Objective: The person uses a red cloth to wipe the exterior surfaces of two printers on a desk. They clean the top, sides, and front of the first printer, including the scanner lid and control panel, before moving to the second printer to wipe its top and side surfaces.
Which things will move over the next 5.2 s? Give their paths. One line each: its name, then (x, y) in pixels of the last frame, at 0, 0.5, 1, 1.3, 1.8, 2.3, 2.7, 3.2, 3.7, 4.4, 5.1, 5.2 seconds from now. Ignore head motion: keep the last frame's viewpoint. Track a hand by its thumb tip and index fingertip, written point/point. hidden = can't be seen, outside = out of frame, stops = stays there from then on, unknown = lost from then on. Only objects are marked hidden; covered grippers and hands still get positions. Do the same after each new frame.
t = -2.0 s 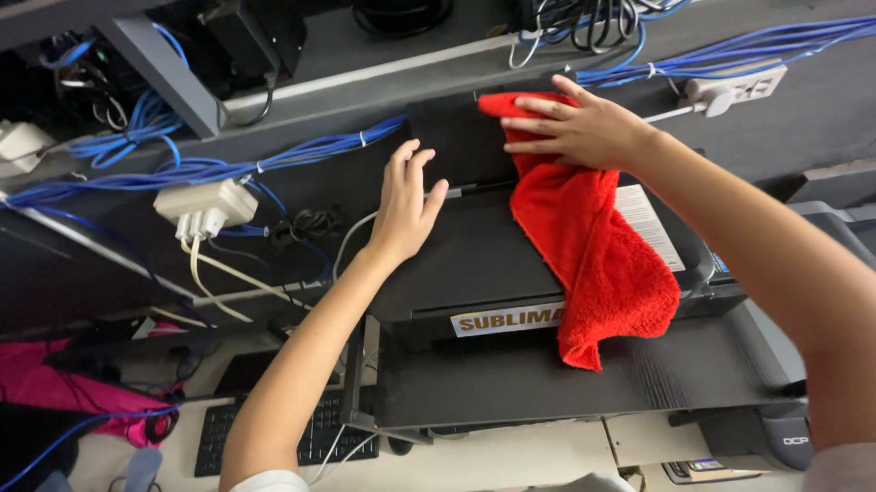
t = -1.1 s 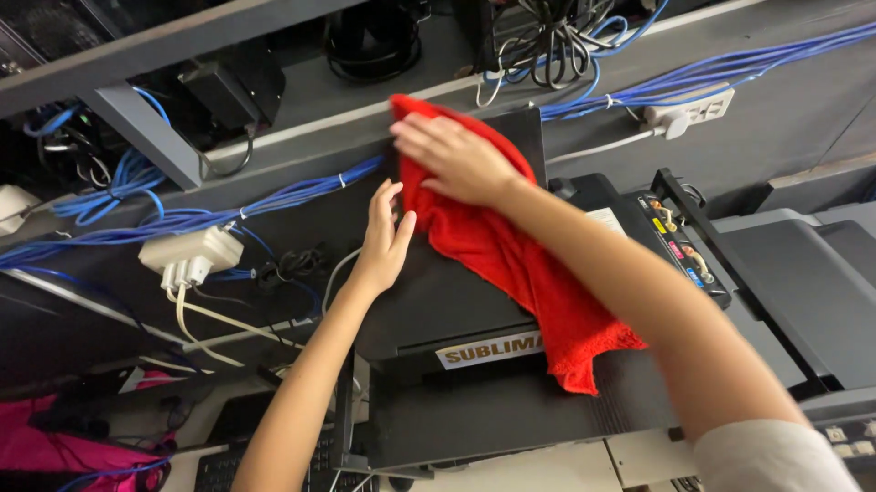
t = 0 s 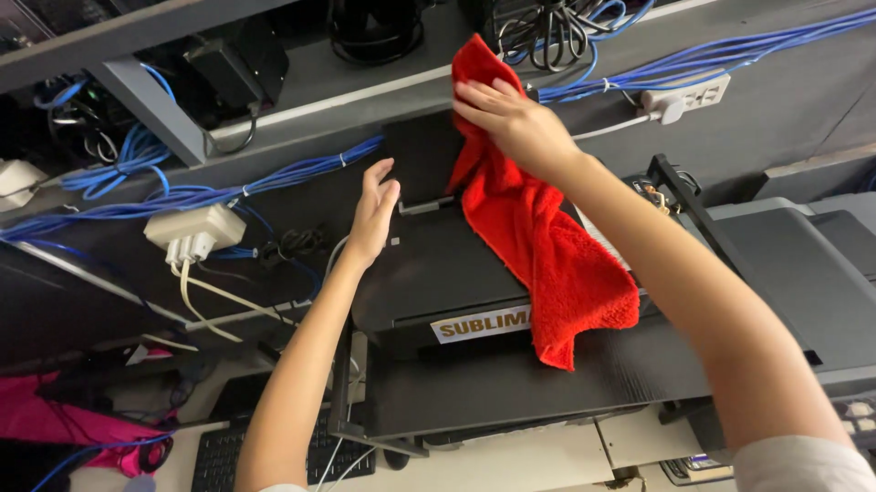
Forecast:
red cloth: (537, 232) (530, 247) (552, 233) (556, 236) (565, 252) (569, 251) (573, 253) (569, 264) (464, 298) (426, 360) (394, 359) (395, 348)
left hand: (393, 184)/(388, 161) (396, 188)/(392, 162) (389, 181)/(381, 153) (401, 180)/(393, 153) (403, 178)/(389, 154) (405, 163)/(397, 149) (407, 163)/(399, 148) (381, 188)/(375, 173) (315, 230)/(341, 218) (336, 355)/(322, 294) (345, 238)/(354, 221) (351, 217)/(376, 219)
right hand: (483, 130)/(456, 110) (471, 144)/(443, 119) (529, 135)/(529, 83) (553, 107)/(529, 81) (575, 84)/(552, 80) (540, 129)/(548, 123) (540, 136)/(549, 128) (529, 210)/(547, 169) (356, 244)/(347, 219) (348, 307)/(337, 297) (344, 245)/(358, 241) (358, 254)/(363, 237)

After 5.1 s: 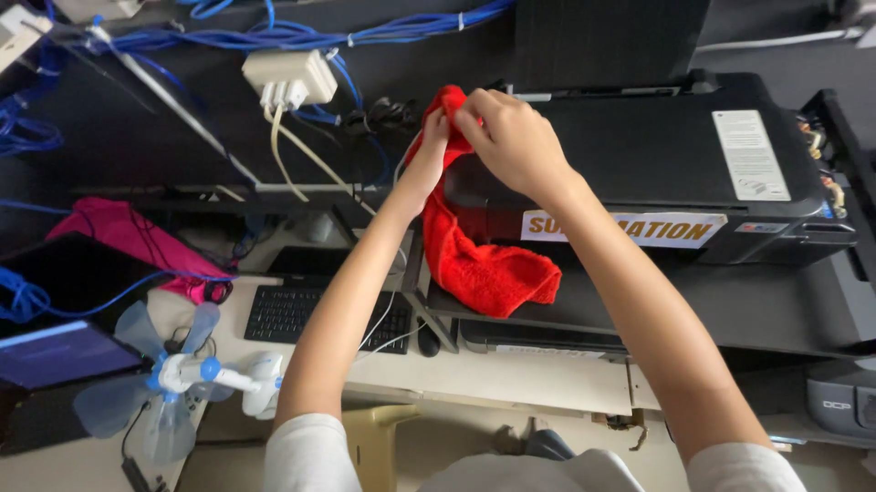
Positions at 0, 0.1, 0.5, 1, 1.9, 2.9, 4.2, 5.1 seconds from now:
red cloth: (465, 253) (466, 244) (467, 250) (475, 276) (602, 272) (629, 269) (477, 257) (777, 352)
left hand: (442, 120)/(452, 105) (450, 100)/(471, 112) (448, 91)/(483, 114) (439, 171)/(466, 175) (663, 241)/(625, 213) (627, 309)/(627, 300) (507, 296)/(510, 268) (589, 225)/(619, 209)
right hand: (459, 113)/(469, 115) (468, 128)/(475, 113) (483, 138)/(499, 102) (480, 147)/(490, 119) (699, 273)/(700, 254) (636, 290)/(650, 264) (500, 254)/(509, 261) (875, 370)/(874, 339)

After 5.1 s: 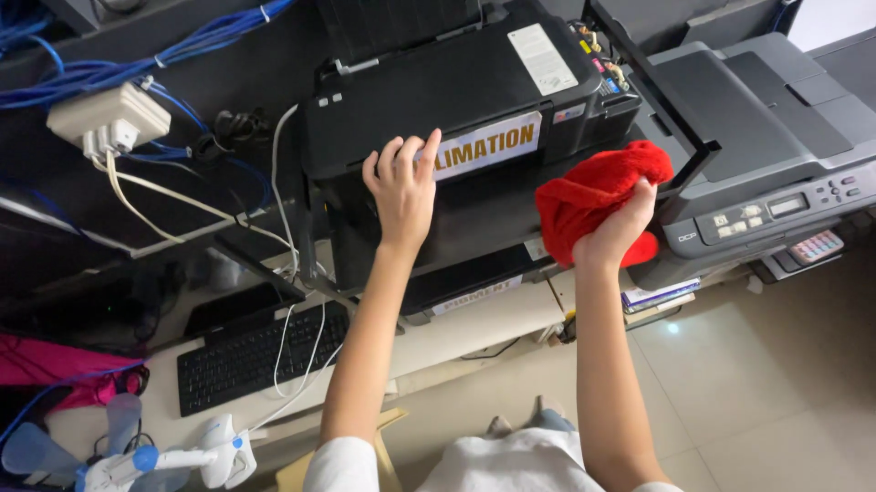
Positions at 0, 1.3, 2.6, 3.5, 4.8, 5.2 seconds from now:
red cloth: (591, 198) (514, 203) (428, 191) (473, 196) (463, 227) (444, 252)
black printer cover with SUBLIMATION label: (458, 115) (446, 112) (436, 112) stops
left hand: (429, 162)/(436, 135) (354, 127)/(332, 104) (274, 145)/(318, 114) (292, 142)/(325, 119) (305, 134)/(325, 119) (299, 140)/(333, 123)
right hand: (646, 179)/(638, 160) (530, 158)/(562, 126) (316, 162)/(316, 141) (368, 147)/(371, 146) (352, 185)/(343, 163) (435, 154)/(416, 138)

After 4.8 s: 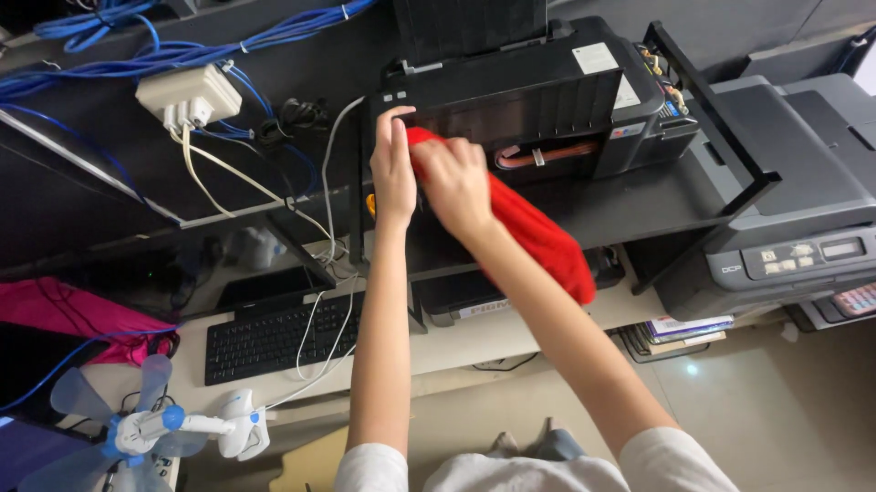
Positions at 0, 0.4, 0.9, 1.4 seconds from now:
red cloth: (527, 230) (507, 251) (547, 227) (523, 249)
right hand: (424, 176)/(421, 153) (512, 155)/(497, 137) (456, 166)/(458, 153) (540, 151)/(539, 144)

